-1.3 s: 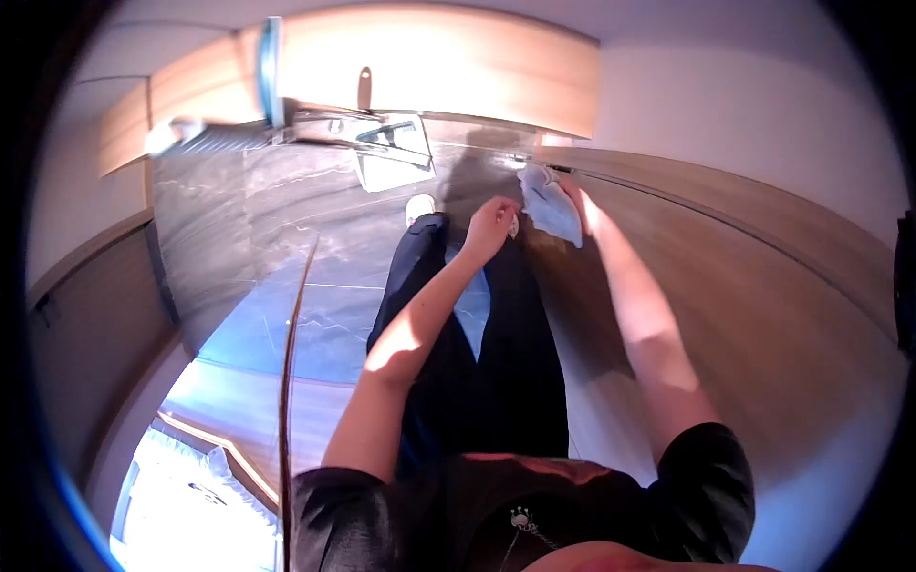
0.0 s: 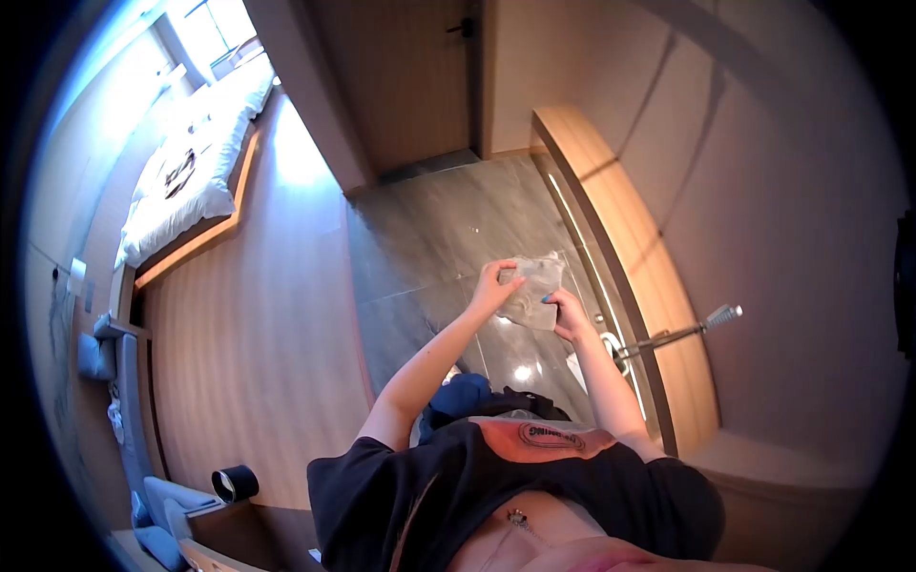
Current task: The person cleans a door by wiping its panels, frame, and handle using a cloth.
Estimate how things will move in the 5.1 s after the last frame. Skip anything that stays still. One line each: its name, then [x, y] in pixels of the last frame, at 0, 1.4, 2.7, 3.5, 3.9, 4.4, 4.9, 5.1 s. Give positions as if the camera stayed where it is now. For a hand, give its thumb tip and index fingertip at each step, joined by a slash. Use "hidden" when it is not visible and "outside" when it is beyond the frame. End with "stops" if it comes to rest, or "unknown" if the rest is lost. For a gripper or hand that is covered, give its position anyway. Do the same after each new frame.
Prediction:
light gray cleaning cloth: [531, 290] [491, 106] [516, 188] [490, 385] [503, 469] [502, 470] [480, 470] [495, 465]
wooden door with black electronic lock: [780, 515] [780, 515] [780, 515] [780, 515] [731, 548] [703, 570] [703, 532] [677, 516]
left hand: [523, 281]/[512, 267] [483, 103]/[485, 108] [523, 187]/[532, 196] [545, 427]/[560, 440] [543, 512]/[559, 533] [530, 504]/[545, 519] [547, 455]/[559, 472] [537, 438]/[559, 454]
right hand: [549, 298]/[539, 286] [501, 98]/[492, 101] [512, 185]/[517, 189] [482, 382]/[487, 389] [495, 468]/[499, 471] [492, 470]/[497, 472] [474, 471]/[480, 471] [487, 470]/[489, 484]

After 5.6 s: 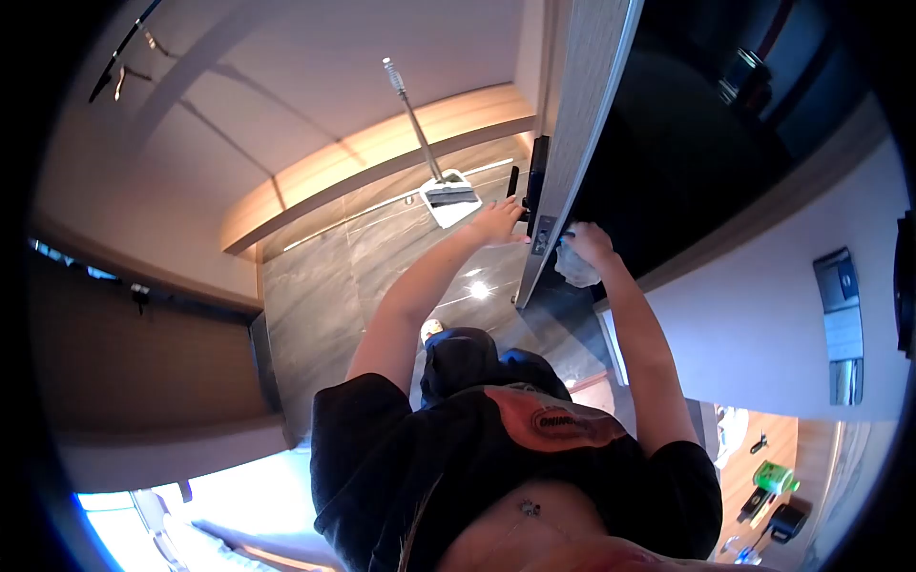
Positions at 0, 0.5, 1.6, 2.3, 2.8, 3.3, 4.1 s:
light gray cleaning cloth: [575, 263] [498, 281] [359, 134] [378, 97] [320, 117] [262, 160] [262, 173]
wooden door with black electronic lock: [580, 100] [530, 92] [520, 80] stops
white broom and dustpan set: [435, 172] [435, 172] [435, 172] [369, 110] [308, 135] [252, 171] [252, 202]
left hand: [527, 243]/[520, 209] [472, 239]/[474, 204] [345, 142]/[353, 137] [367, 103]/[369, 98] [315, 117]/[318, 107] [256, 163]/[259, 155] [258, 172]/[257, 161]
right hand: [565, 239]/[570, 230] [471, 247]/[486, 245] [380, 117]/[399, 106] [372, 76]/[381, 78] [306, 97]/[313, 101] [237, 144]/[244, 145] [252, 157]/[257, 152]

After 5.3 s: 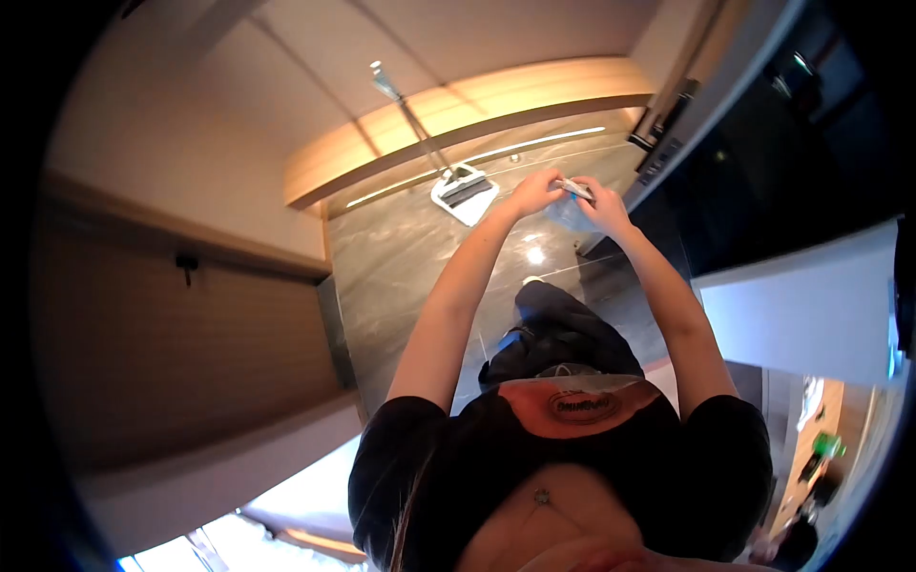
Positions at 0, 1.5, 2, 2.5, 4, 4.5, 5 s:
light gray cleaning cloth: [571, 204] [714, 222] [705, 214] [701, 215] [726, 201] [641, 267] [510, 422]
wooden door with black electronic lock: [708, 79] [698, 95] [708, 81] [715, 98] outside stops
left hand: [563, 193]/[561, 184] [691, 210]/[696, 176] [675, 198]/[680, 168] [677, 190]/[679, 157] [736, 178]/[716, 164] [643, 283]/[630, 277] [509, 432]/[490, 433]
right hand: [579, 198]/[576, 185] [703, 198]/[693, 168] [695, 189]/[687, 159] [694, 186]/[689, 154] [729, 166]/[718, 152] [631, 269]/[608, 250] [508, 417]/[506, 409]

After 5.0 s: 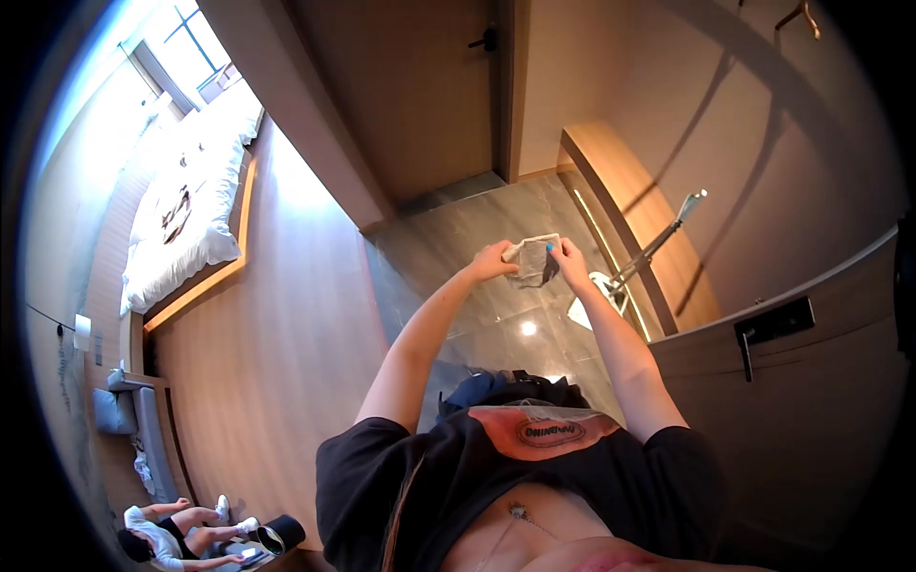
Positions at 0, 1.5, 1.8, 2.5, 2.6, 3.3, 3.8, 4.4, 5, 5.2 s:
light gray cleaning cloth: [534, 260] hidden [882, 261] hidden hidden hidden hidden hidden hidden hidden
left hand: [519, 266]/[513, 254] [862, 260]/[860, 234] [856, 240]/[859, 248] [859, 248]/[858, 242] [856, 247]/[857, 242] [821, 231]/[823, 221] [801, 238]/[800, 230] [820, 218]/[820, 216] [834, 217]/[833, 207] [849, 224]/[851, 202]

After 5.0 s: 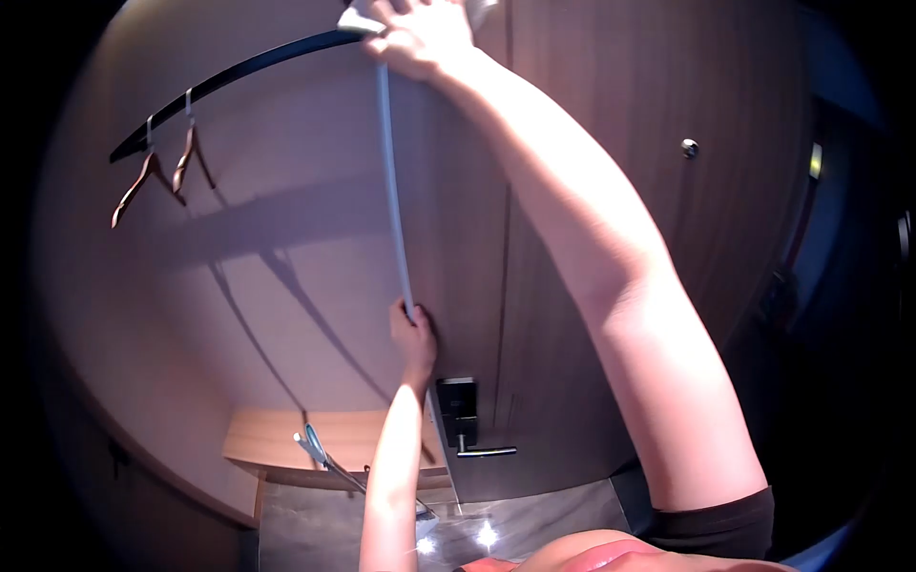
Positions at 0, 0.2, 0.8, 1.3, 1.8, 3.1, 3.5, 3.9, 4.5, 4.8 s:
light gray cleaning cloth: [415, 9] [466, 7] [737, 105] [789, 151] [728, 99] [663, 109] [696, 98] [775, 161] [723, 105] [681, 171]
left hand: [416, 309]/[402, 296] [439, 297]/[409, 275] [569, 281]/[571, 251] [583, 274]/[562, 242] [558, 275]/[557, 240] [562, 273]/[553, 240] [571, 267]/[561, 236] [568, 267]/[557, 235] [554, 272]/[556, 234] [552, 273]/[556, 233]
right hand: outside outside [716, 66]/[721, 40] [773, 144]/[785, 127] [689, 90]/[699, 60] [646, 110]/[652, 94] [694, 107]/[695, 91] [768, 155]/[776, 136] [694, 104]/[701, 65] [648, 210]/[650, 161]

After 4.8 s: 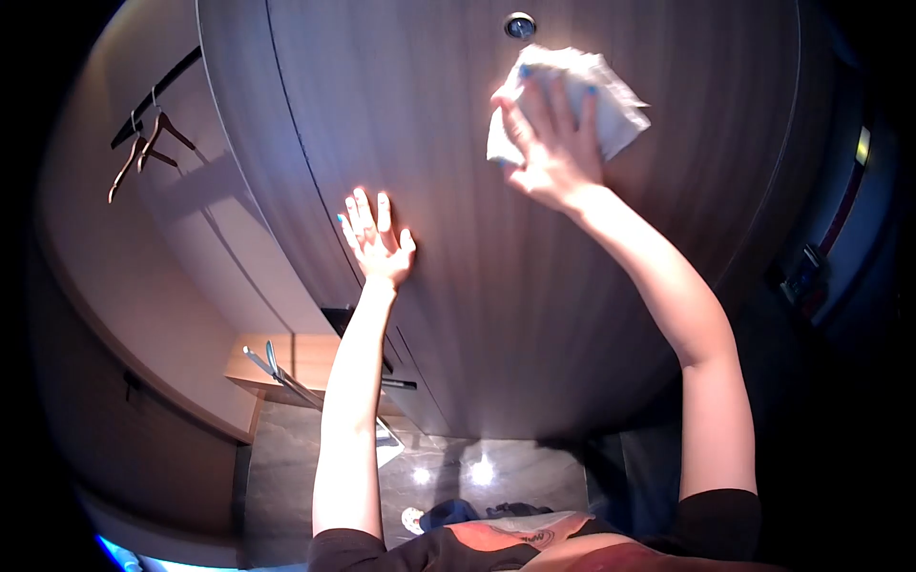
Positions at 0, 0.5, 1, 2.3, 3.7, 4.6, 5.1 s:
light gray cleaning cloth: [568, 106] [763, 153] [692, 174] [323, 196] [684, 266] [709, 269] [401, 400]
left hand: [404, 230]/[385, 193] [405, 226]/[383, 192] [409, 226]/[385, 191] [310, 278]/[291, 249] [453, 291]/[463, 257] [441, 482]/[466, 454] outside
right hand: [512, 160]/[495, 95] [726, 144]/[747, 112] [650, 143]/[686, 117] [315, 251]/[288, 212] [642, 249]/[682, 224] [515, 325]/[528, 188] [389, 455]/[328, 395]

